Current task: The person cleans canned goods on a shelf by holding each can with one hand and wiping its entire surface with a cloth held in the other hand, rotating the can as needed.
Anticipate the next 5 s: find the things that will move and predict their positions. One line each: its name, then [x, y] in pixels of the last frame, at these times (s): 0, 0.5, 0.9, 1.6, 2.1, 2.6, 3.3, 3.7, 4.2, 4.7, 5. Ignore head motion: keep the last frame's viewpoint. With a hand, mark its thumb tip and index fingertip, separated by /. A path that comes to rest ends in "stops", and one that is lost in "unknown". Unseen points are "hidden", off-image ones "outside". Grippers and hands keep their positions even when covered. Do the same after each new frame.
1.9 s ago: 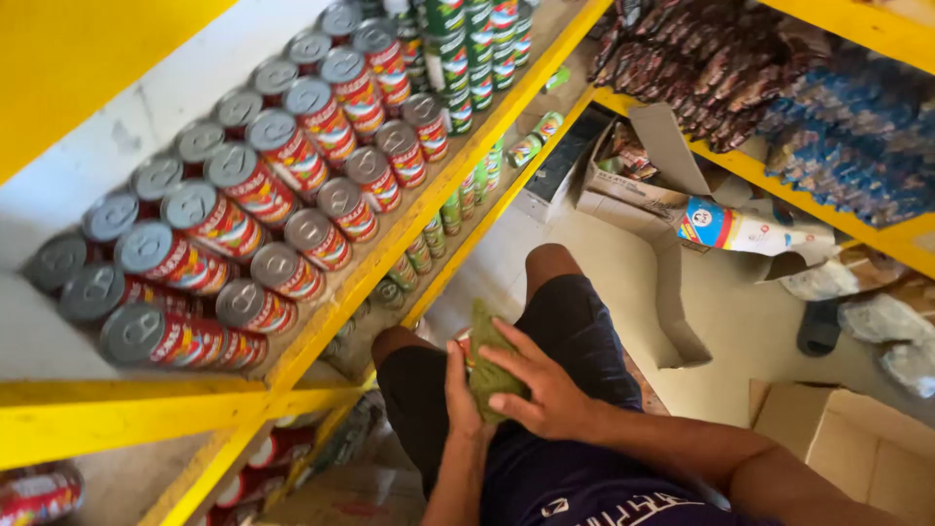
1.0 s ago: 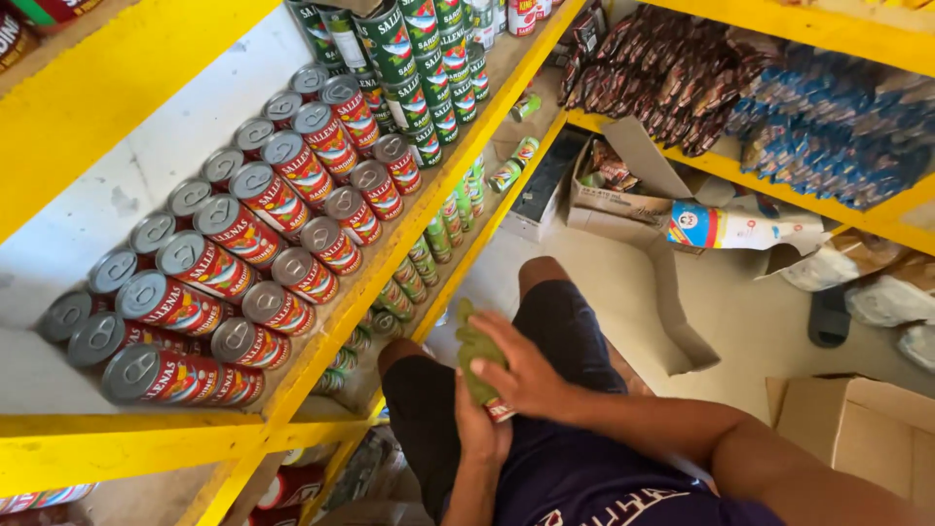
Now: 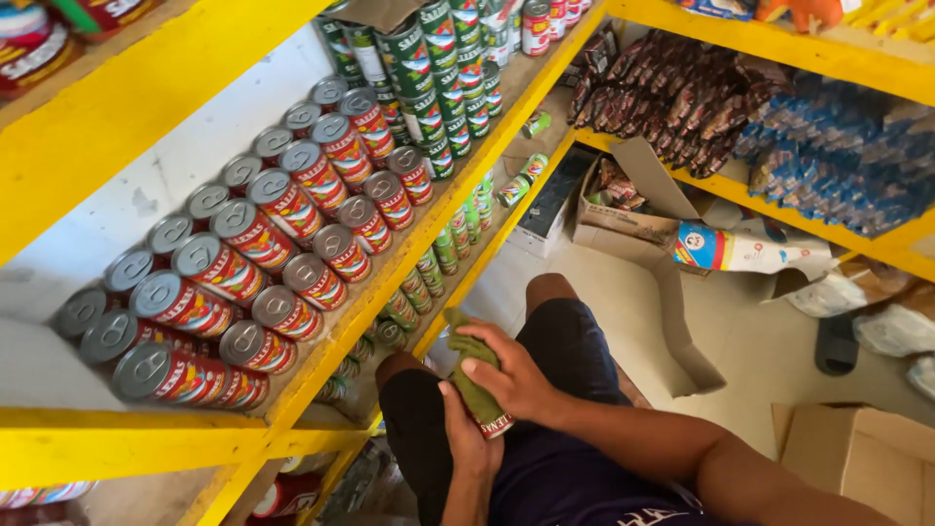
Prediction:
red sardine can: [486, 409] [497, 403] [458, 387] [487, 403] [474, 406] [445, 388] [455, 386] [490, 433] [463, 380] [479, 401] [471, 390]
olive green cloth: [475, 370] [480, 352] [475, 388] [473, 358] [463, 362] [464, 391] [471, 377] [486, 391] [486, 361] [495, 383] [500, 361]
left hand: [441, 386]/[468, 357] [458, 379]/[479, 357] [430, 381]/[467, 363] [447, 383]/[475, 358] [430, 381]/[458, 357] [419, 382]/[455, 358] [432, 380]/[468, 356] [460, 387]/[509, 388] [446, 379]/[464, 363] [457, 375]/[502, 387] [488, 398]/[461, 376]
right hand: [469, 366]/[459, 334] [475, 345]/[464, 315] [475, 403]/[474, 346] [468, 360]/[460, 319] [461, 371]/[456, 323] [464, 416]/[468, 352] [468, 392]/[471, 330] [499, 422]/[451, 374] [481, 378]/[471, 328] [495, 411]/[470, 357] [492, 364]/[475, 340]

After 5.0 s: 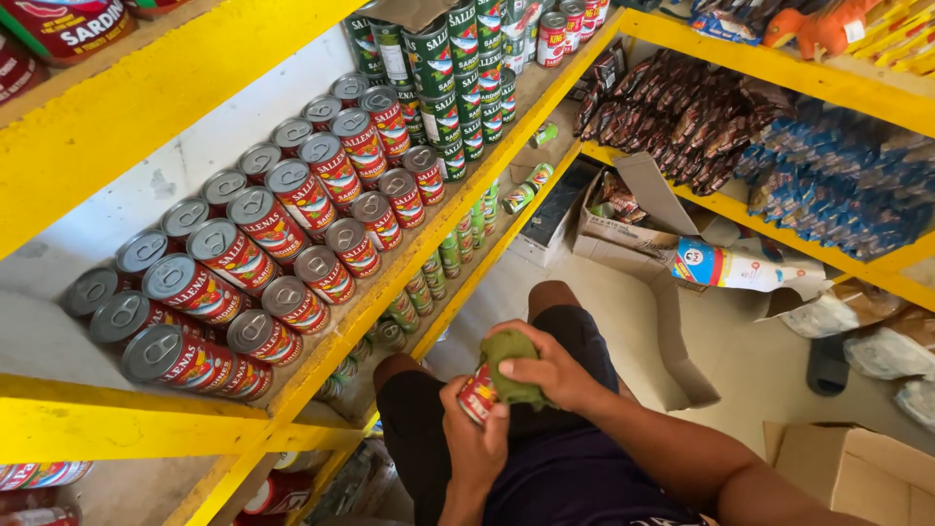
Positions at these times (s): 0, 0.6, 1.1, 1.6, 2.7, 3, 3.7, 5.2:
red sardine can: [481, 393] [484, 392] [474, 389] [484, 395] [452, 367] [490, 407] [453, 379] [473, 390]
olive green cloth: [513, 364] [507, 366] [505, 364] [503, 364] [479, 368] [487, 357] [484, 382] [496, 350]
left hand: [498, 401]/[470, 378] [459, 381]/[496, 372] [481, 391]/[474, 378] [460, 382]/[500, 385] [426, 365]/[451, 340] [446, 371]/[464, 349] [424, 380]/[451, 351] [465, 371]/[468, 343]
right hand: [505, 367]/[487, 342] [499, 378]/[486, 338] [494, 371]/[479, 346] [501, 378]/[487, 332] [480, 382]/[486, 319] [489, 362]/[483, 308] [482, 398]/[483, 338] [496, 363]/[482, 328]

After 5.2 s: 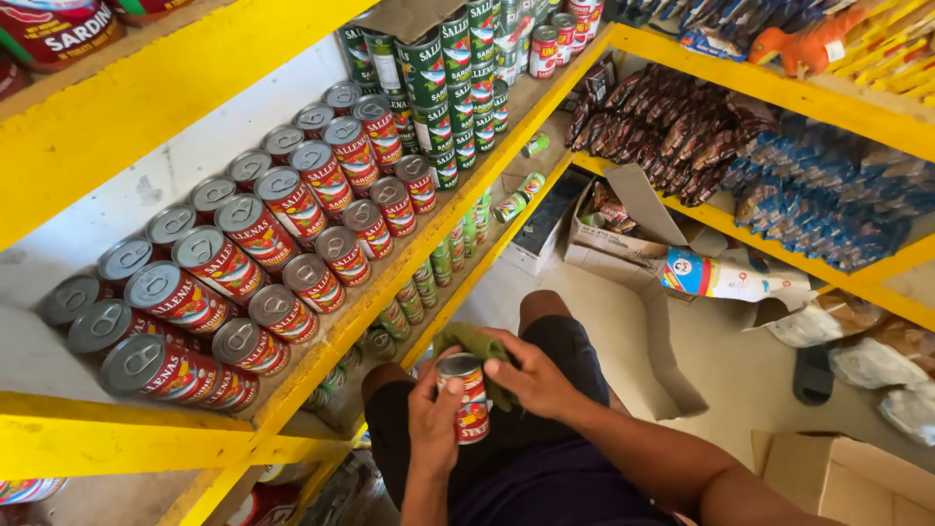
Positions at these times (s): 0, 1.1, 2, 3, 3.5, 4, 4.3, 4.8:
red sardine can: [465, 397] [499, 425] [481, 430] [445, 392] [455, 376] [474, 368] [473, 360] [476, 347]
olive green cloth: [488, 358] [529, 383] [504, 368] [499, 333] [480, 396] [485, 398] [492, 366] [502, 363]
left hand: [457, 379]/[460, 351] [520, 451]/[517, 396] [497, 421]/[495, 386] [406, 378]/[440, 361] [439, 381]/[455, 358] [476, 384]/[461, 355] [457, 377]/[467, 349] [475, 372]/[456, 336]
right hand: [487, 370]/[474, 336] [499, 355]/[496, 339] [501, 349]/[497, 333] [508, 341]/[506, 325] [480, 393]/[474, 353] [476, 394]/[489, 325] [496, 380]/[506, 288] [498, 384]/[490, 303]

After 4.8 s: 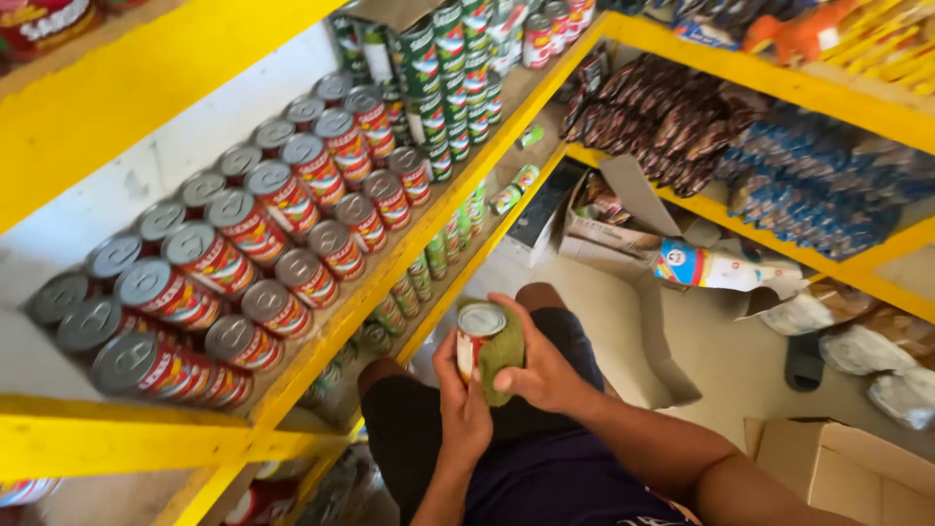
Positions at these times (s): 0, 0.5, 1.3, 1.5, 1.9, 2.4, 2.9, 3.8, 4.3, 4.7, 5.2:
red sardine can: [476, 340] [489, 376] [509, 365] [498, 361] [502, 383] [502, 374] [518, 367] [508, 366] [503, 358] [495, 355] [505, 432]
olive green cloth: [503, 357] [522, 366] [541, 349] [540, 349] [535, 371] [536, 364] [551, 365] [546, 359] [531, 343] [524, 362] [537, 418]
left hand: [476, 365]/[456, 330] [461, 361]/[502, 370] [477, 372]/[519, 371] [504, 386]/[479, 362] [469, 377]/[495, 383] [470, 366]/[514, 389] [534, 396]/[493, 365] [463, 377]/[493, 367] [521, 393]/[486, 369] [528, 409]/[482, 377] [503, 427]/[498, 380]
right hand: [499, 377]/[490, 297] [514, 399]/[489, 318] [531, 381]/[503, 313] [530, 380]/[500, 313] [531, 414]/[489, 330] [527, 398]/[497, 317] [528, 359]/[503, 328] [525, 366]/[499, 320] [519, 344]/[504, 290] [513, 357]/[487, 314] [522, 407]/[480, 416]

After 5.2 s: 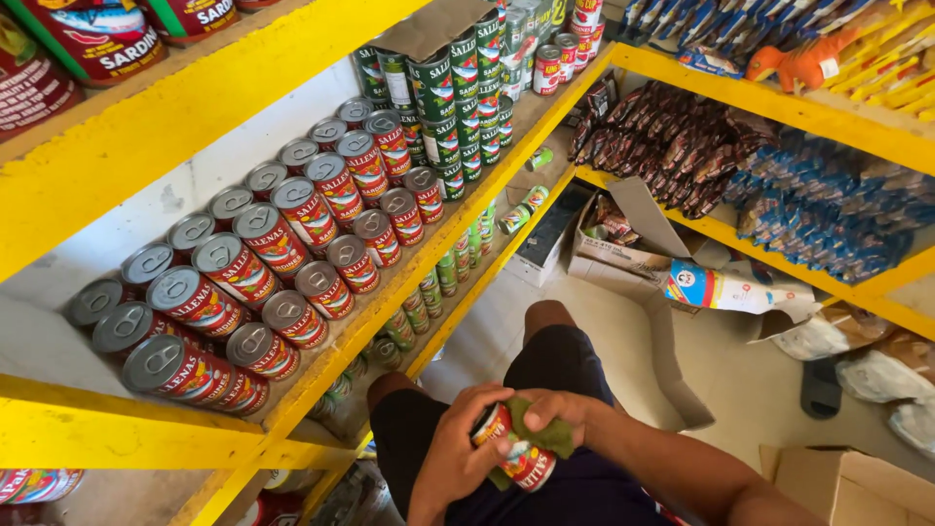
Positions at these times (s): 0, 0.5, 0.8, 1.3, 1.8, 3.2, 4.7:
red sardine can: [513, 446] [448, 393] [495, 397] [489, 395] [494, 403] [493, 403] [498, 390]
olive green cloth: [545, 432] [526, 391] [516, 407] [511, 395] [517, 398] [518, 402] [534, 385]
left hand: [511, 440]/[507, 392] [415, 389]/[427, 377] [460, 384]/[482, 383] [454, 389]/[484, 376] [461, 382]/[509, 393] [463, 388]/[501, 402] [473, 392]/[489, 384]
right hand: [530, 420]/[488, 430] [540, 395]/[498, 353] [504, 444]/[501, 346] [511, 392]/[509, 339] [506, 446]/[491, 349] [506, 444]/[490, 363] [515, 406]/[498, 347]

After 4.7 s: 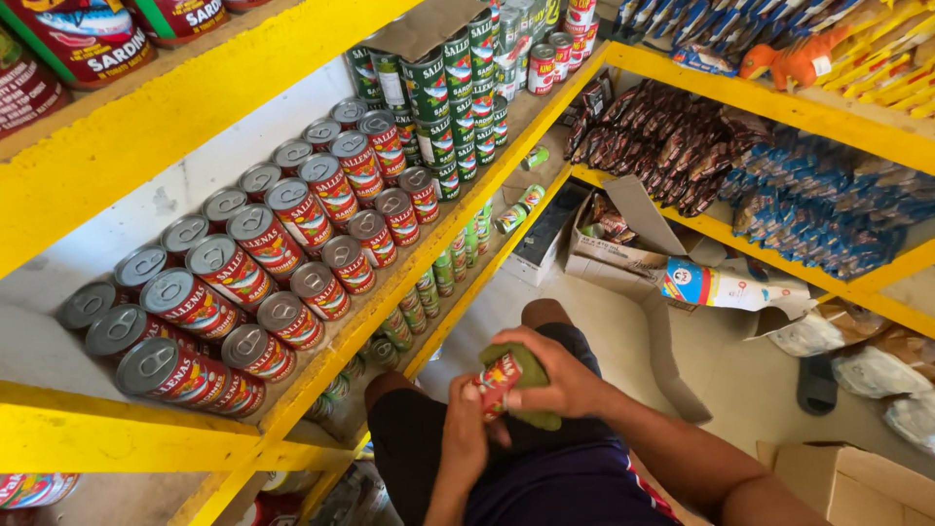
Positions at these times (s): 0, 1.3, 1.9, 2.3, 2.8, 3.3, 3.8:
red sardine can: [495, 386] [481, 369] [484, 371] [495, 380] [483, 404] [484, 399] [495, 386]
olive green cloth: [530, 380] [509, 411] [505, 399] [534, 392] [524, 395] [506, 403] [530, 377]
left hand: [470, 388]/[486, 379] [472, 392]/[468, 376] [476, 396]/[468, 380] [472, 390]/[457, 385] [465, 385]/[462, 375] [452, 377]/[480, 376] [507, 406]/[468, 378]
right hand: [512, 401]/[494, 342] [506, 368]/[479, 357] [502, 381]/[500, 333] [509, 366]/[473, 359] [509, 371]/[476, 372] [492, 441]/[489, 360] [512, 354]/[483, 342]

